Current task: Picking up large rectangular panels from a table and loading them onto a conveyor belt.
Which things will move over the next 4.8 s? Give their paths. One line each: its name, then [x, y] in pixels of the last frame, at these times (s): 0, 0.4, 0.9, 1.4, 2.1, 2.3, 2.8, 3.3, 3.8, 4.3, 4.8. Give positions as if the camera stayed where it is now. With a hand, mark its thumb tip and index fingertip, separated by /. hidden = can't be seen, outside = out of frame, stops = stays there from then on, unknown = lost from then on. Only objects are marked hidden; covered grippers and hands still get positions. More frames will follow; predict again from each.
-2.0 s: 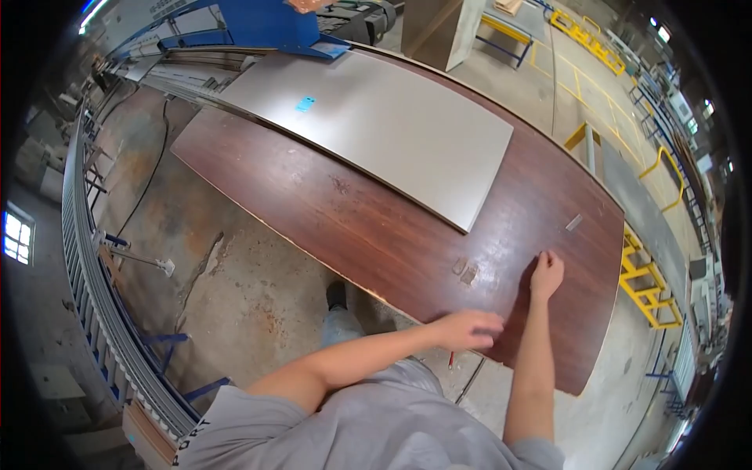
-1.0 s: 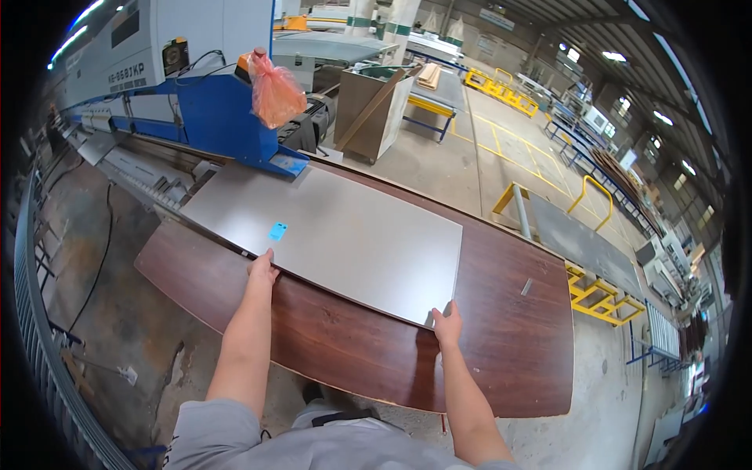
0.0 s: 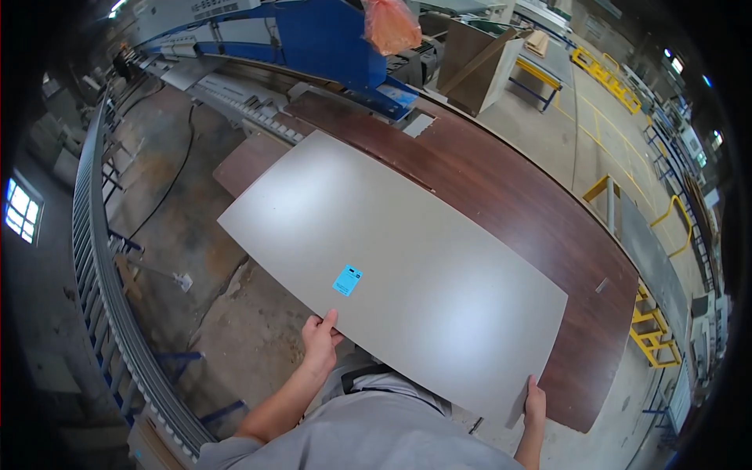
large grey panel with blue sticker: [399, 268] [433, 341] [401, 416] [299, 441] outside outside outside outside outside outside outside
left hand: [332, 311]/[331, 316] [338, 358]/[350, 350] [343, 360]/[345, 347] [296, 446]/[283, 424] outside outside outside outside outside outside outside
right hand: [531, 378]/[520, 387] [545, 402]/[533, 410] [544, 411]/[545, 401] [539, 371]/[538, 370] [224, 404]/[242, 390] [162, 419]/[172, 406] [133, 430]/[135, 415] [130, 428]/[130, 416] [138, 420]/[132, 408] [169, 432]/[161, 419] [219, 467]/[212, 456]

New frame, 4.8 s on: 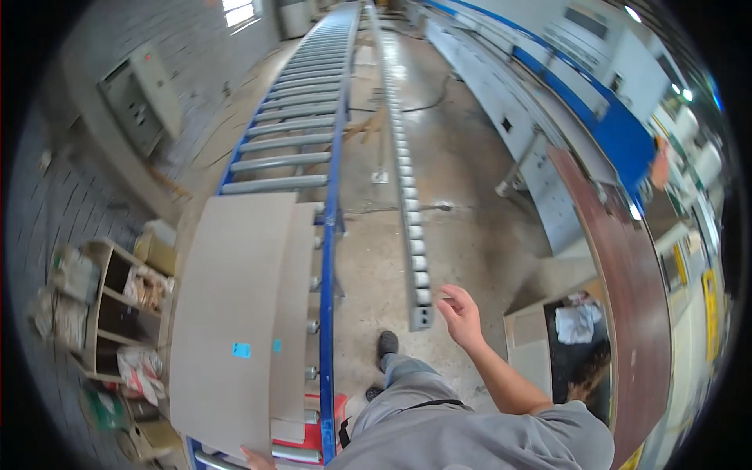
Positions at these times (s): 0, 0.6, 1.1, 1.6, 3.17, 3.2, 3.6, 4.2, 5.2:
large grey panel with blue sticker: [229, 317] [239, 300] stops
large grey panel with blue sticker: [578, 139] [578, 139] [578, 139] [578, 139] [578, 139] [578, 139] [578, 139] [636, 246] [616, 270]
left hand: [242, 442]/[251, 447] [376, 290]/[361, 273] [530, 268]/[531, 258] [550, 217]/[550, 213] [588, 225]/[586, 227] [587, 225]/[586, 227] [583, 222]/[581, 222] [579, 170]/[572, 164] [560, 156]/[544, 156]
right hand: [440, 304]/[442, 289] [562, 309]/[559, 306] [603, 300]/[602, 300] [617, 299]/[618, 305] [619, 335]/[620, 342] [621, 338]/[621, 344] [635, 357]/[633, 364] [636, 350]/[639, 361] [641, 359]/[627, 376]

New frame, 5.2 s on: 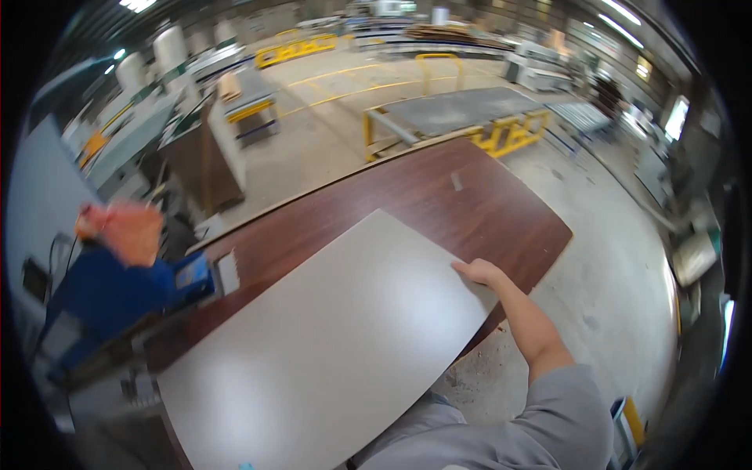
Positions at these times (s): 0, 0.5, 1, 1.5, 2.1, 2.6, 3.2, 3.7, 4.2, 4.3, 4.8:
large grey panel with blue sticker: [329, 352] [360, 456] outside hidden hidden hidden hidden hidden hidden hidden hidden
right hand: [457, 265]/[471, 276] [451, 252]/[460, 259] [322, 416]/[327, 387] unknown

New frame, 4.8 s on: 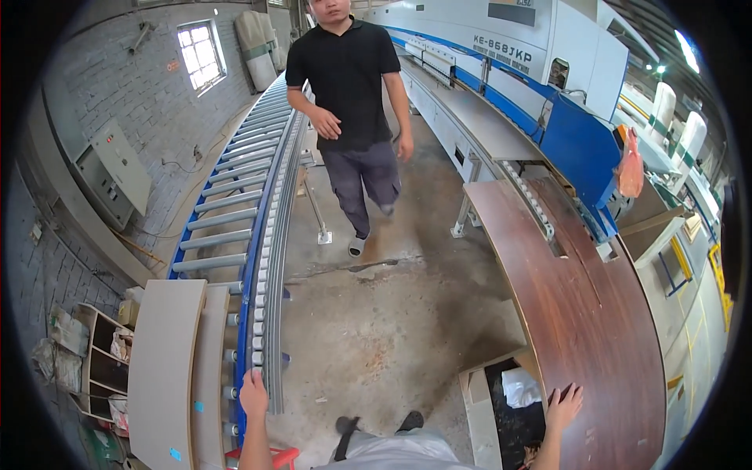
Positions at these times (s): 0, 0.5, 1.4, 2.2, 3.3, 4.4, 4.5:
left hand: [255, 372]/[250, 369] [265, 372]/[253, 369] [272, 374]/[256, 376] [276, 378]/[262, 375] [210, 401]/[213, 401] [274, 384]/[252, 374] [272, 384]/[252, 374]
right hand: [558, 394]/[573, 387] [558, 392]/[573, 386] [558, 390]/[574, 384] [558, 390]/[575, 384] [548, 389]/[563, 381] [532, 411]/[556, 396] [530, 413]/[553, 397]

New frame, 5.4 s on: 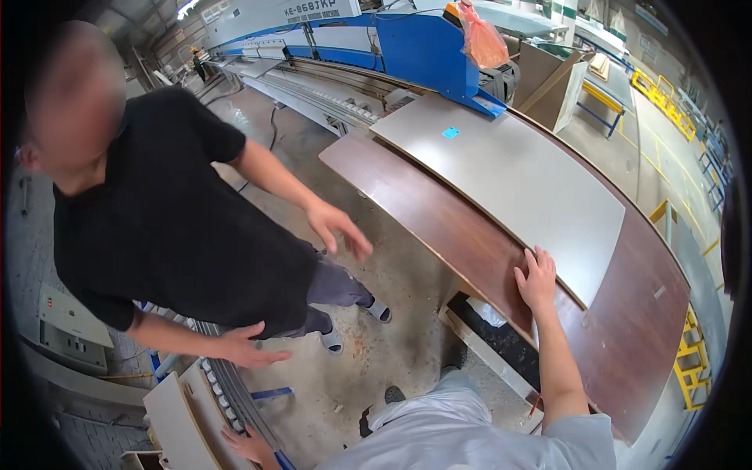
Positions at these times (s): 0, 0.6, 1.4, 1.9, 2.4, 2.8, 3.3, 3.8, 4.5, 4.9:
large grey panel with blue sticker: [517, 182] [503, 178] [502, 177] [487, 197] [489, 205] [498, 197] [485, 199] [473, 216] [475, 230] [478, 259]
left hand: [247, 427]/[225, 429] [474, 290]/[467, 270] [485, 228]/[486, 237] [495, 283]/[497, 291] [410, 245]/[400, 244] [358, 197]/[341, 193] [358, 178]/[353, 190] [346, 228]/[345, 244] [356, 222]/[361, 238] unknown
right hand: [520, 270]/[529, 251] [549, 180]/[558, 171] [557, 165]/[567, 162] [556, 182]/[564, 175] [559, 187]/[567, 176] [604, 264]/[615, 259] [614, 309]/[615, 320] [625, 321]/[622, 334] [627, 322]/[625, 331] [619, 346]/[619, 358]

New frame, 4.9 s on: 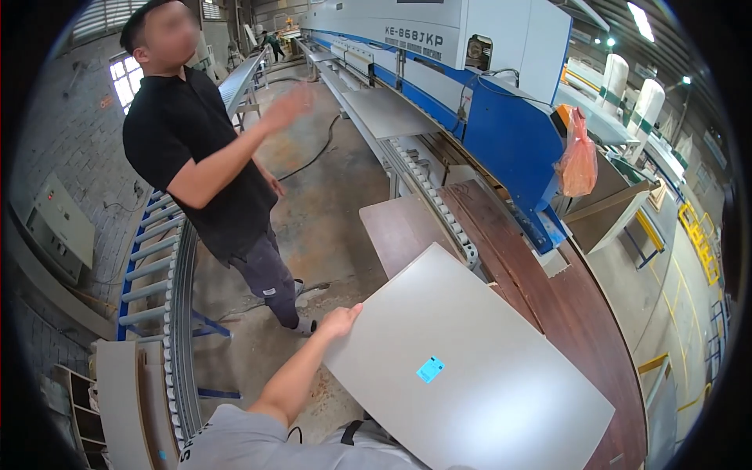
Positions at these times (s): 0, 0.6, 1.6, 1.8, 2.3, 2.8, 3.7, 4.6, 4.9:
large grey panel with blue sticker: [470, 376] [465, 417] [210, 460] [176, 463] [151, 461] [144, 452] [118, 427] stops
right hand: outside outside [317, 366]/[344, 355] [187, 359]/[213, 348] [125, 356]/[141, 348] [124, 345]/[134, 335] [174, 434]/[173, 425] [341, 465]/[348, 457] [481, 435]/[491, 426]

